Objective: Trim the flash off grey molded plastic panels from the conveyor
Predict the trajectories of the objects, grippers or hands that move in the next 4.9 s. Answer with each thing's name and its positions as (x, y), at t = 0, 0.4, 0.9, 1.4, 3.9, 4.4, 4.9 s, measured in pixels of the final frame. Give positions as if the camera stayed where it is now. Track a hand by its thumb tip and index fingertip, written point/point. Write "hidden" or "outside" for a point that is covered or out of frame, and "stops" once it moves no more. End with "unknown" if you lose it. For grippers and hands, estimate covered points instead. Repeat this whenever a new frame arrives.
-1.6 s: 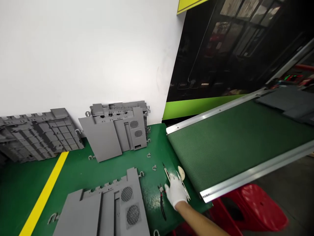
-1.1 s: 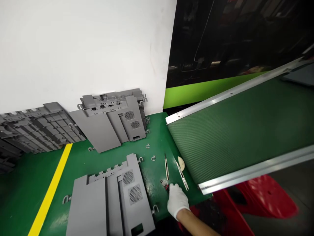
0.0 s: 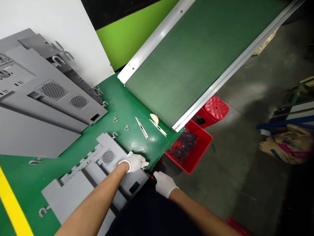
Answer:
right hand: (158, 184)/(155, 180) (156, 181)/(155, 180) (155, 181)/(155, 180) (153, 179)/(155, 179) unknown

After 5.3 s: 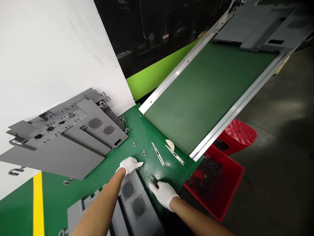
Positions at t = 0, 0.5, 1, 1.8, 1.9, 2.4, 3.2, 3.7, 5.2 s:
red and black cutting pliers: (155, 185) (141, 178) (142, 179) (141, 177) (141, 178) (140, 179) (138, 176) (137, 171) (171, 167)
left hand: (144, 163)/(137, 169) (144, 163)/(139, 170) (144, 164)/(139, 170) (144, 164)/(138, 171) (144, 165)/(139, 171) (141, 165)/(136, 170) (138, 163)/(134, 169) (138, 160)/(133, 166) unknown
right hand: (151, 184)/(156, 192) (139, 178)/(145, 185) (140, 178)/(145, 186) (138, 177)/(144, 186) (138, 177)/(144, 186) (136, 178)/(144, 186) (134, 175)/(141, 182) (133, 172)/(141, 179) (172, 166)/(174, 181)

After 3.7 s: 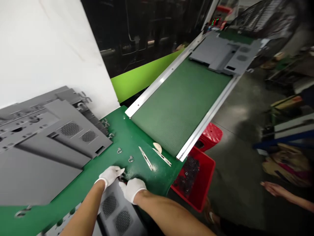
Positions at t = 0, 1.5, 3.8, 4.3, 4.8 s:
grey molded plastic panel: (96, 226) (96, 226) (108, 225) (97, 225) (103, 217)
red and black cutting pliers: (124, 181) (161, 172) (150, 178) (131, 178) (172, 192)
right hand: (120, 184)/(129, 189) (162, 170)/(165, 185) (147, 181)/(148, 186) (131, 185)/(134, 187) (174, 205)/(175, 206)

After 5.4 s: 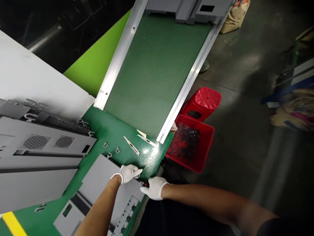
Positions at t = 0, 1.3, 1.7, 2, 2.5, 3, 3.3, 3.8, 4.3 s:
red and black cutting pliers: (145, 184) (141, 185) (142, 184) (141, 183) stops
right hand: (141, 188)/(150, 186) (138, 187)/(148, 186) (137, 187)/(147, 185) (138, 186)/(148, 184) (137, 186)/(149, 185) stops

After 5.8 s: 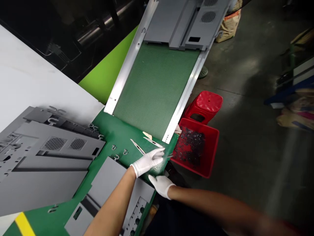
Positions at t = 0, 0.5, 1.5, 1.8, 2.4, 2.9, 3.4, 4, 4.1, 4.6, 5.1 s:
left hand: (158, 158)/(158, 154) (122, 156)/(120, 159) (127, 158)/(125, 163) (127, 158)/(125, 163) (127, 158)/(125, 163) (126, 158)/(124, 162) (125, 158)/(123, 162) (124, 158)/(123, 162) (124, 158)/(123, 162) (124, 158)/(123, 162) (122, 155)/(121, 159)

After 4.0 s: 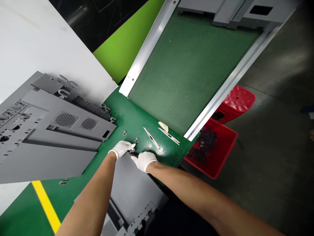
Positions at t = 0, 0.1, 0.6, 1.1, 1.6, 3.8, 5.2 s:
grey molded plastic panel: (121, 201) (121, 201) (121, 201) (121, 201) (121, 201) outside outside
red and black cutting pliers: (134, 155) (135, 155) (134, 155) (134, 153) hidden (150, 163) (150, 163)
left hand: (136, 146)/(134, 149) (136, 146)/(134, 149) (136, 146)/(133, 149) (135, 142)/(132, 146) (169, 143)/(170, 141) (54, 180)/(55, 185) (31, 199)/(30, 208)
right hand: (133, 157)/(141, 161) (133, 157)/(141, 161) (132, 157)/(140, 162) (134, 155)/(141, 160) (143, 157)/(149, 158) outside unknown

